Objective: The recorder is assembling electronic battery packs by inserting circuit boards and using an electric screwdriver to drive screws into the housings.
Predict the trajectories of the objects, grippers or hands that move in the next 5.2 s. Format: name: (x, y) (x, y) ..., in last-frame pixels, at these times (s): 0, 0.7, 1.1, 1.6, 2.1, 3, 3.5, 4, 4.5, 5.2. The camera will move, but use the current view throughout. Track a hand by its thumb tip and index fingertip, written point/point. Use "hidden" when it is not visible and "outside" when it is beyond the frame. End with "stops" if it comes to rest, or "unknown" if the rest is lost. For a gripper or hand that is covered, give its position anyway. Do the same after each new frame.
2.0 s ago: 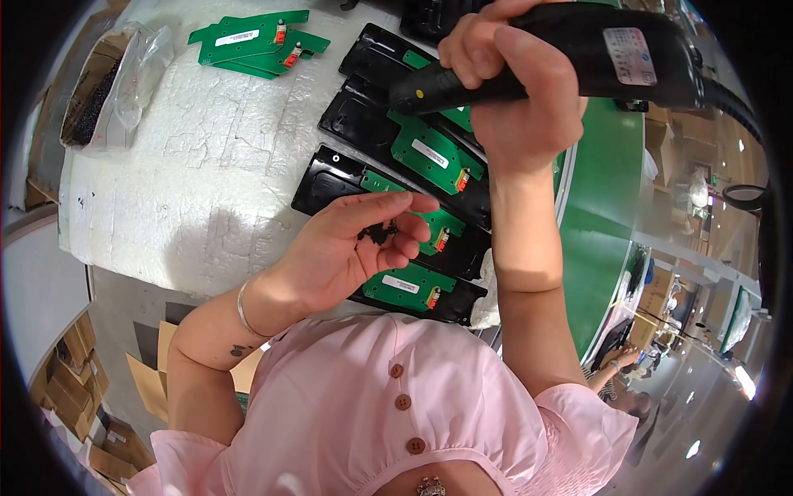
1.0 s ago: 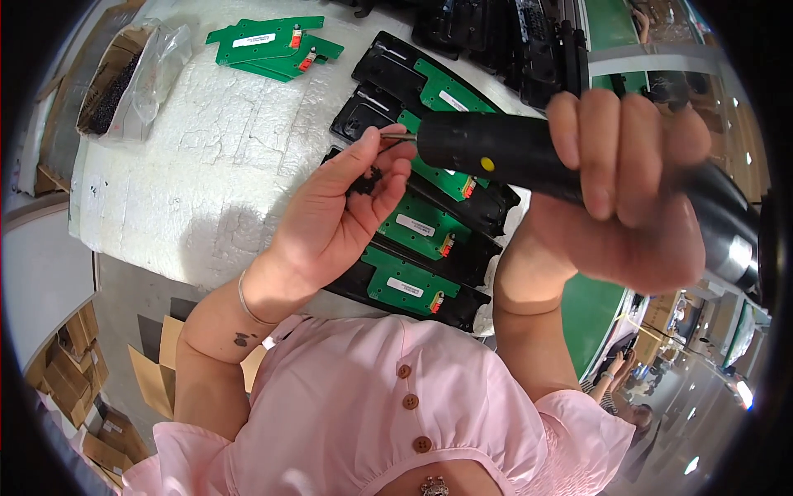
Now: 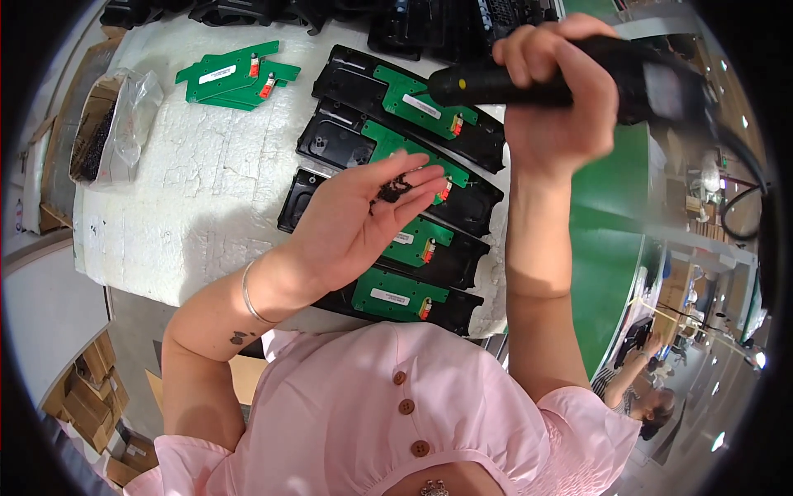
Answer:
black electric screwdriver: (572, 77) (517, 18) (586, 152) (544, 56) (513, 35) (541, 133) outside outside (549, 127) (537, 33)
handful of small black screws: (392, 191) (374, 171) (377, 179) (381, 190) (364, 175) (354, 171) (345, 164) (337, 158) hidden hidden
left hand: (394, 147)/(431, 157) (402, 159)/(419, 157) (371, 139)/(394, 139) (385, 145)/(424, 150) (395, 165)/(412, 164) (351, 128)/(383, 132) (388, 157)/(418, 157) (371, 144)/(391, 131) (346, 127)/(373, 126) (397, 174)/(421, 181)
right hand: (578, 49)/(568, 21) outside (677, 234)/(710, 158) (537, 51)/(525, 6) (491, 23)/(476, 2) (670, 218)/(676, 133) outside outside (679, 231)/(688, 132) (532, 8)/outside

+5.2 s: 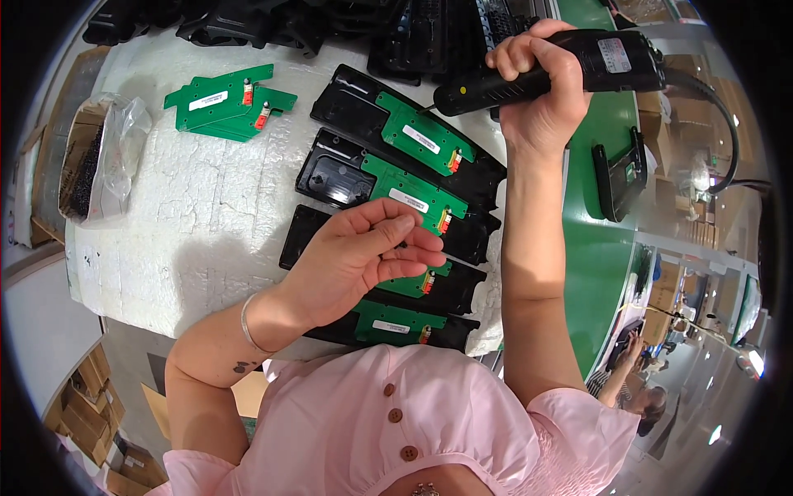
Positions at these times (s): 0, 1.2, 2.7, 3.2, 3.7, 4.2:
black electric screwdriver: (549, 72) (580, 271) (588, 302) (591, 152) (574, 119) (616, 229)
left hand: (400, 217)/(423, 223) (379, 202)/(414, 206) (391, 214)/(416, 212) (401, 212)/(433, 214) (411, 227)/(422, 227) (395, 210)/(413, 206)
right hand: (547, 45)/(536, 35) (633, 343)/(673, 284) (636, 386)/(673, 335) (598, 132)/(601, 107) (566, 93)/(558, 88) (658, 261)/(679, 204)

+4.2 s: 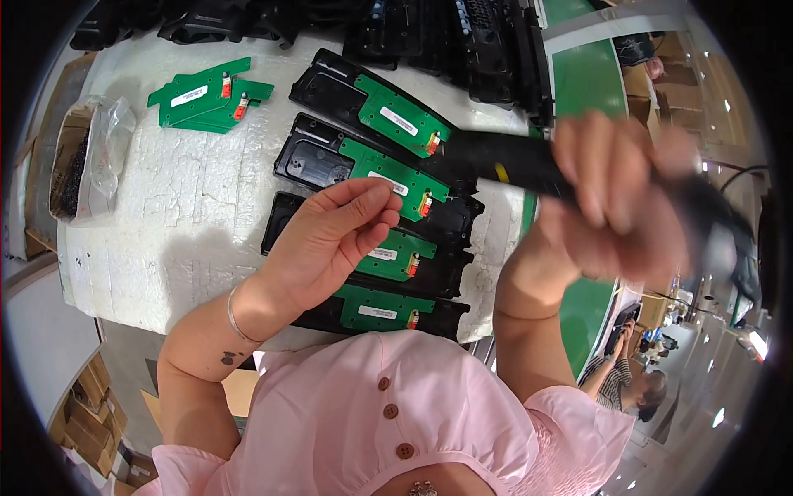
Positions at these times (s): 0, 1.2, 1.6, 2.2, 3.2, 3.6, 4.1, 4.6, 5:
black electric screwdriver: (589, 180) (538, 67) (554, 94) (569, 219) (581, 183) (563, 282) (573, 123) (563, 112) (599, 164)
handful of small black screws: hidden hidden hidden (385, 250) (372, 245) (366, 242) (382, 242) (372, 246) (253, 210)
left hand: (364, 190)/(383, 185) (383, 207)/(397, 213) (376, 200)/(390, 196) (388, 202)/(425, 219) (372, 207)/(390, 202) (363, 200)/(389, 209) (382, 213)/(413, 214) (380, 211)/(409, 219) (239, 160)/(266, 167)
right hand: (641, 211)/(656, 146) (531, 46)/(524, 48) (560, 68)/(551, 51) (604, 236)/(632, 188) (594, 176)/(613, 139) (611, 369)/(654, 312) (576, 99)/(577, 86) (556, 88)/(548, 88) (629, 140)/(615, 125)

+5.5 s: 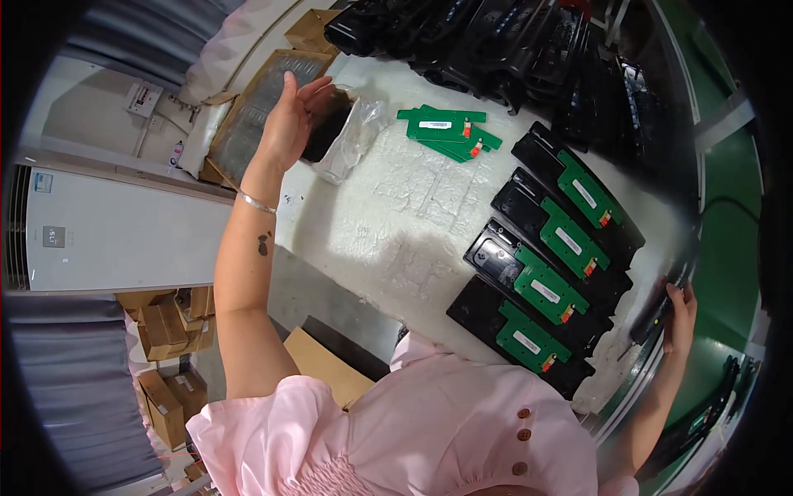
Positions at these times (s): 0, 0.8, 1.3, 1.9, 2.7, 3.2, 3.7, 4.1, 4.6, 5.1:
black housing with fitted circuit board: (579, 192) (579, 192) (579, 192) (592, 200) (565, 318) (669, 442) (632, 489) stops
black housing with fitted circuit board: (561, 239) (561, 239) (556, 227) (584, 206) hidden hidden hidden hidden hidden hidden
black housing with fitted circuit board: (540, 288) (540, 288) (545, 291) (574, 275) hidden hidden hidden hidden hidden hidden
black housing with fitted circuit board: (520, 337) (523, 314) (541, 300) (568, 282) hidden hidden hidden hidden hidden hidden
black housing with button row: hidden hidden hidden hidden hidden hidden hidden hidden (687, 148) (679, 124)
black housing with button row: hidden hidden hidden hidden hidden (615, 116) (615, 119) (624, 135) (627, 142) (607, 124)
left hand: (290, 75)/(329, 80) (488, 202)/(501, 194) (530, 312)/(570, 286) (546, 267)/(581, 224) (534, 282)/(598, 220) (654, 115)/(633, 77) (647, 129)/(635, 71) (656, 141)/(652, 87) (659, 166)/(641, 100) (629, 170)/(631, 85)
right hand: (673, 284)/(674, 270) (557, 359)/(564, 339) (574, 264)/(581, 237) (593, 221)/(611, 174) (576, 352)/(591, 272) (688, 433)/(681, 430) (695, 315)/(712, 294) (659, 165)/(678, 161) (677, 165)/(683, 162) (667, 136)/(677, 125)

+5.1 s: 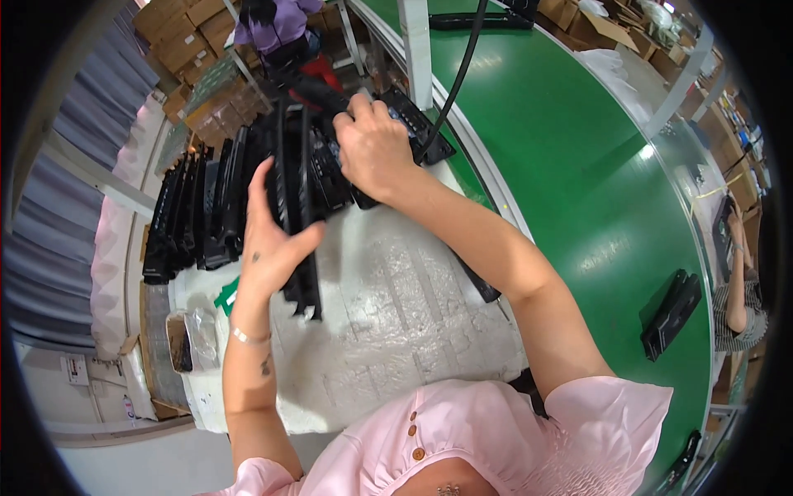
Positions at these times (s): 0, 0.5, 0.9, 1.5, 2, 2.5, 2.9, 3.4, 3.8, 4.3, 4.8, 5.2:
black housing with button row: (347, 124) (285, 231) (408, 332) (407, 359) (486, 357) (487, 357) (368, 333) (341, 286) (333, 283) (323, 286) stops
black housing with button row: (285, 211) (254, 345) (308, 315) (317, 297) (315, 297) (316, 317) (352, 338) (355, 332) (360, 315) stops
black housing with button row: (306, 211) (271, 348) (326, 320) (350, 319) (361, 314) (354, 343) (383, 369) (372, 368) (375, 354) stops
black housing with button row: hidden (268, 230) (398, 313) (395, 337) (408, 320) (380, 375) (406, 403) (398, 392) stops
green circuit board: (227, 295) (227, 295) (227, 295) (227, 295) (227, 295) (227, 295) (227, 295) (227, 295) (227, 295) (232, 301) (246, 295) (236, 328)
green circuit board: (250, 297) (250, 297) (250, 297) (250, 297) (250, 297) (250, 297) (250, 297) (250, 297) (250, 297) (250, 297) (248, 302) (238, 336)
green circuit board: (246, 308) (246, 308) (246, 308) (246, 308) (246, 308) (246, 308) (246, 308) (246, 308) (246, 308) (243, 320) (239, 334) (236, 346)
left hand: (318, 224)/(276, 165) (284, 362)/(240, 309) (326, 337)/(307, 284) (342, 310)/(322, 267) (363, 321)/(331, 280) (338, 378)/(357, 345) (368, 395)/(394, 369) (356, 375)/(358, 345) (297, 320)/(277, 292) (256, 332)/(250, 315) (245, 346)/(251, 329) (222, 325)/(233, 295)
right hand: (348, 145)/(345, 128) (291, 257)/(282, 244) (389, 363)/(408, 345) (401, 322)/(392, 318) (466, 324)/(461, 318) (458, 355)/(455, 350) (376, 286)/(367, 280) (305, 263)/(307, 254) (415, 231)/(410, 215) (255, 308)/(242, 294) (260, 308)/(245, 284) (255, 340)/(248, 316)

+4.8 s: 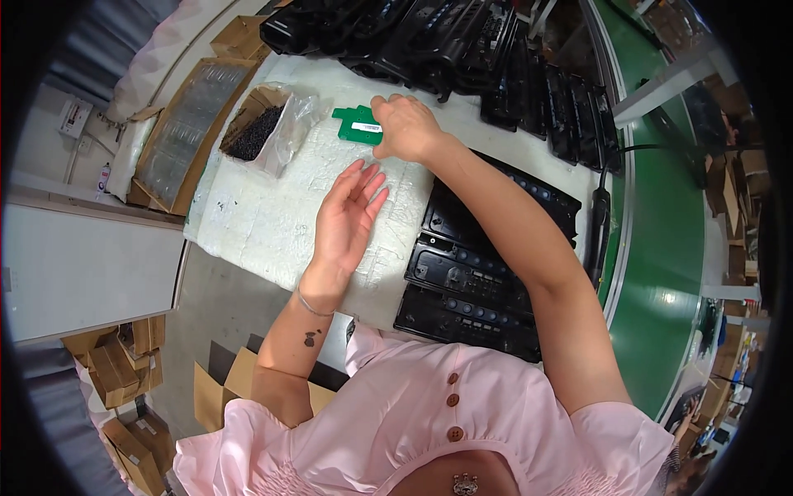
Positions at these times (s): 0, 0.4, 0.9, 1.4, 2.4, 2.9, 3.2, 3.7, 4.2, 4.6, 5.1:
green circuit board: (370, 126) (373, 148) (533, 177) (513, 189) stops
green circuit board: (367, 134) (369, 158) (417, 152) (422, 153) (456, 164) (523, 204) (510, 235) (500, 226) (501, 225) (508, 227) (508, 227)
green circuit board: (368, 157) (361, 167) (400, 162) (404, 164) (432, 174) (411, 162) (412, 164) (413, 163) (417, 167) (427, 173) (509, 258)
left hand: (350, 174)/(364, 162) (376, 133)/(401, 115) (411, 123)/(428, 120) (411, 130)/(431, 127) (435, 140)/(460, 132) (412, 131)/(436, 128) (420, 138)/(437, 133) (417, 137)/(437, 134) (425, 142)/(444, 140) (433, 146)/(458, 145) (443, 200)/(444, 171)
right hand: (380, 149)/(383, 116) (401, 177)/(409, 147) (554, 202)/(555, 180) (531, 215)/(533, 194) (493, 208)/(503, 186) (545, 241)/(552, 209) (533, 266)/(536, 242) (511, 248)/(505, 225) (488, 248)/(477, 225) (501, 228)/(501, 210) (526, 292)/(535, 264)

